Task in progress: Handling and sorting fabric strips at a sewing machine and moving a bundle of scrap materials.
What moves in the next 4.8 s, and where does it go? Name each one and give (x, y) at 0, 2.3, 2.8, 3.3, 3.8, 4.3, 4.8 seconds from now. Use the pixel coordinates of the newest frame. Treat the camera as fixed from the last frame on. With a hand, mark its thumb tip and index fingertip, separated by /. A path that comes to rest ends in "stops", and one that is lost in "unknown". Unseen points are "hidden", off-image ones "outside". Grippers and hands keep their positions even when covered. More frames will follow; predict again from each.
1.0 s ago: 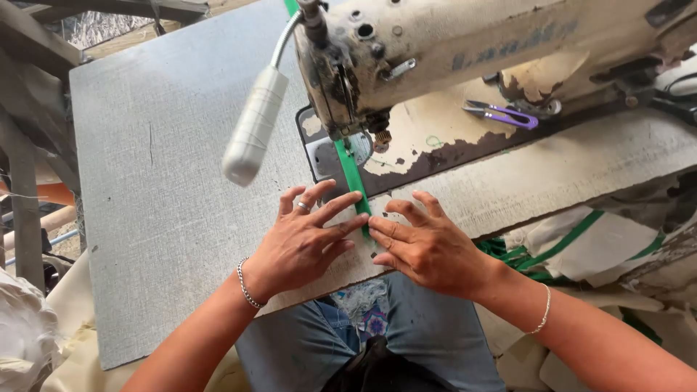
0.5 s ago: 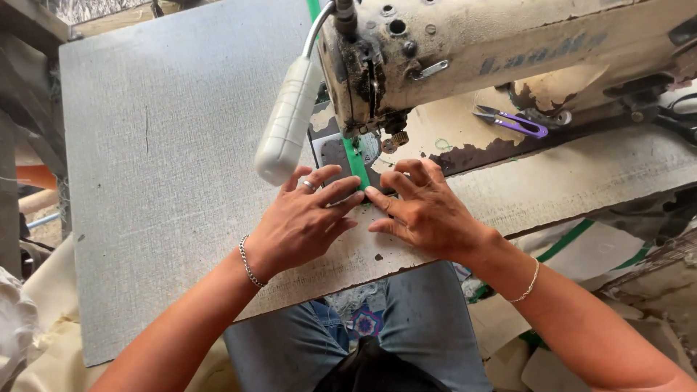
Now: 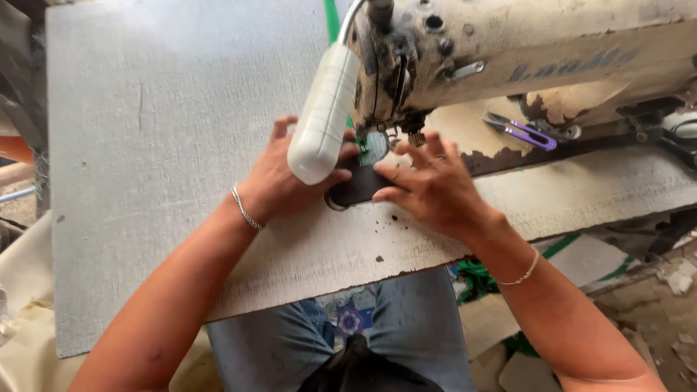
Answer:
right hand: (381, 192)/(384, 162) (492, 357)/(480, 355) outside outside outside outside outside

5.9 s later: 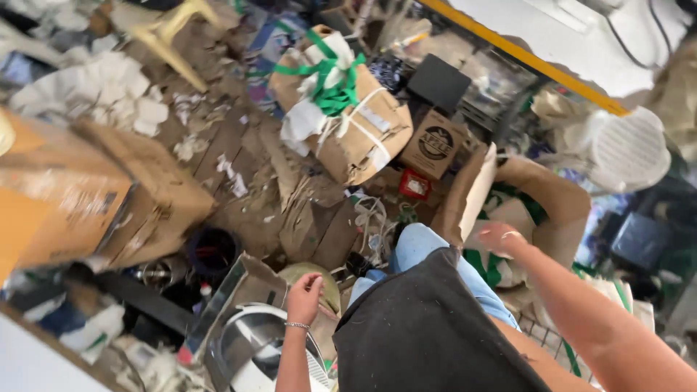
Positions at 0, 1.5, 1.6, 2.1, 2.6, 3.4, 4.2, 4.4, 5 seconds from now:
bunch of green straps and white cloth: (327, 81) (327, 81) (327, 81) (327, 81) (323, 66) (322, 54) stops
left hand: (320, 280)/(323, 278) (344, 133)/(340, 134) (343, 131)/(342, 135) (349, 134)/(350, 140) (325, 85)/(321, 81) (343, 136)/(343, 138) (346, 123)/(345, 127) (349, 120)/(346, 129) (342, 126)/(341, 121)
right hand: (479, 236)/(477, 238) (382, 194)/(382, 199) (380, 185)/(380, 190) (348, 137)/(350, 140) (349, 132)/(350, 142) (340, 143)/(338, 153) (357, 117)/(359, 119) (348, 122)/(348, 121) (347, 131)/(348, 128)

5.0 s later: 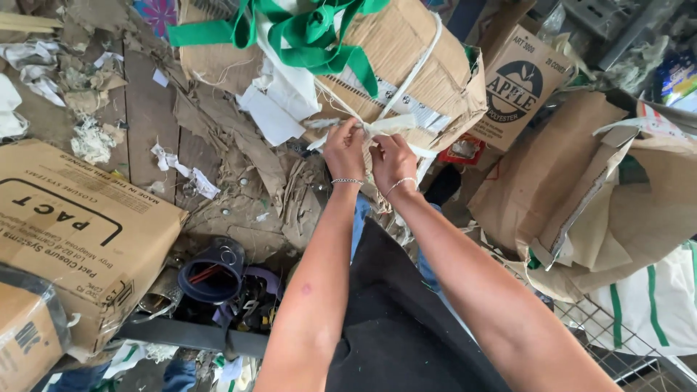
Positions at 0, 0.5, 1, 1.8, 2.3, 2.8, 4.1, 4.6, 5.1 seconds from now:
left hand: (360, 132)/(356, 121) (368, 131)/(367, 131) (365, 133)/(359, 141) (360, 132)/(370, 138) (369, 137)/(369, 141) (353, 127)/(357, 133) (315, 136)/(311, 132) (369, 144)/(362, 143) (361, 144)/(348, 141)
right hand: (373, 148)/(375, 143) (372, 131)/(374, 127) (369, 138)/(371, 137) (370, 137)/(367, 134) (372, 136)/(372, 134) (372, 132)/(373, 130) (372, 147)/(383, 132) (380, 141)/(383, 131) (380, 136)/(388, 141)

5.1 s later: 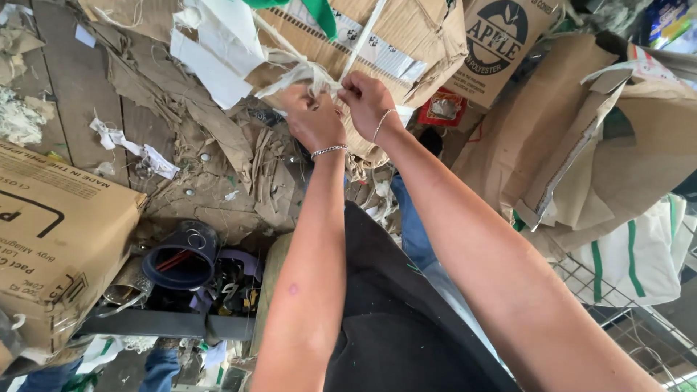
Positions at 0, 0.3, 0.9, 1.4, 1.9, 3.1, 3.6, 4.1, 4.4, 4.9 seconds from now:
left hand: (320, 100)/(304, 97) (348, 146)/(339, 121) (319, 107)/(316, 103) (336, 81)/(337, 86) (328, 84)/(328, 95) (331, 92)/(338, 94) (337, 90)/(341, 92) (334, 88)/(340, 92) (334, 87)/(339, 98) (334, 92)/(337, 102)
right hand: (343, 92)/(352, 97) (351, 86)/(349, 98) (344, 84)/(348, 98) (347, 83)/(341, 83) (361, 80)/(351, 85) (344, 94)/(346, 88) (347, 77)/(352, 84) (351, 85)/(341, 84) (350, 79)/(349, 79) (347, 89)/(349, 89)

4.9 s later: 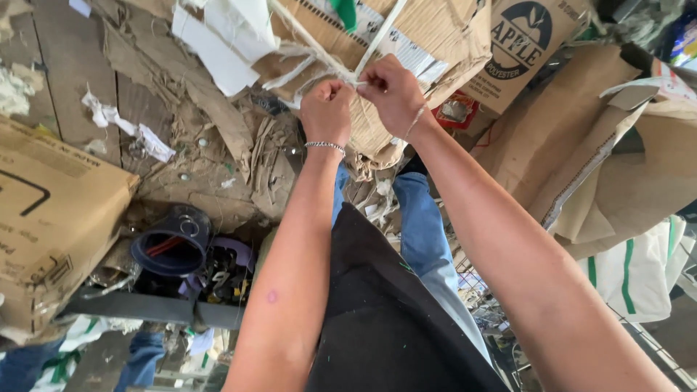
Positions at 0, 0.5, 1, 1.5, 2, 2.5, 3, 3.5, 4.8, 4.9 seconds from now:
white fabric tie cord: (352, 81) (349, 96) (358, 95) (346, 95) (366, 100) (353, 95) (354, 99) (358, 73) (366, 120) (366, 107)
left hand: (348, 92)/(350, 103) (346, 103)/(346, 112) (355, 99)/(347, 111) (365, 130)/(367, 133) (357, 100)/(362, 115) (364, 125)/(363, 127) (364, 116)/(363, 125) (350, 72)/(343, 78) (372, 149)/(371, 159) (373, 160)/(374, 167)
right hand: (361, 89)/(364, 90) (356, 107)/(362, 102) (359, 116)/(363, 114) (355, 125)/(367, 117) (376, 121)/(384, 120) (352, 108)/(363, 110) (385, 172)/(399, 176) (439, 40)/(456, 26) (391, 185)/(405, 193) (393, 187)/(394, 185)

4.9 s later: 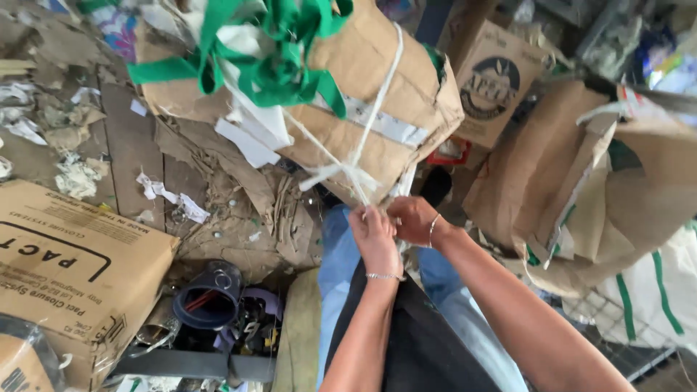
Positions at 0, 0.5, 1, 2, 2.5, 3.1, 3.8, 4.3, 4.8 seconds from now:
crumpled brown cardboard bundle: (327, 85) (327, 85) (327, 85) (339, 76) (348, 104) (341, 95) (336, 87) (336, 86) (336, 92)
white fabric tie cord: (351, 170) (334, 152) (338, 147) (353, 169) (542, 278) (376, 115) (376, 115) (322, 139) (351, 197)
left hand: (367, 207)/(370, 213) (342, 171)/(342, 174) (337, 147)/(335, 153) (394, 246)/(403, 246) (384, 207)/(386, 198) (311, 172)/(290, 154) (375, 190)/(380, 167) (326, 149)/(308, 145) (348, 193)/(333, 199)
right hand: (392, 228)/(392, 225) (372, 207)/(360, 191) (353, 162)/(357, 165) (427, 269)/(421, 289) (524, 283)/(527, 278) (470, 266)/(470, 260) (401, 155)/(391, 166) (377, 145)/(385, 123) (357, 201)/(353, 189)

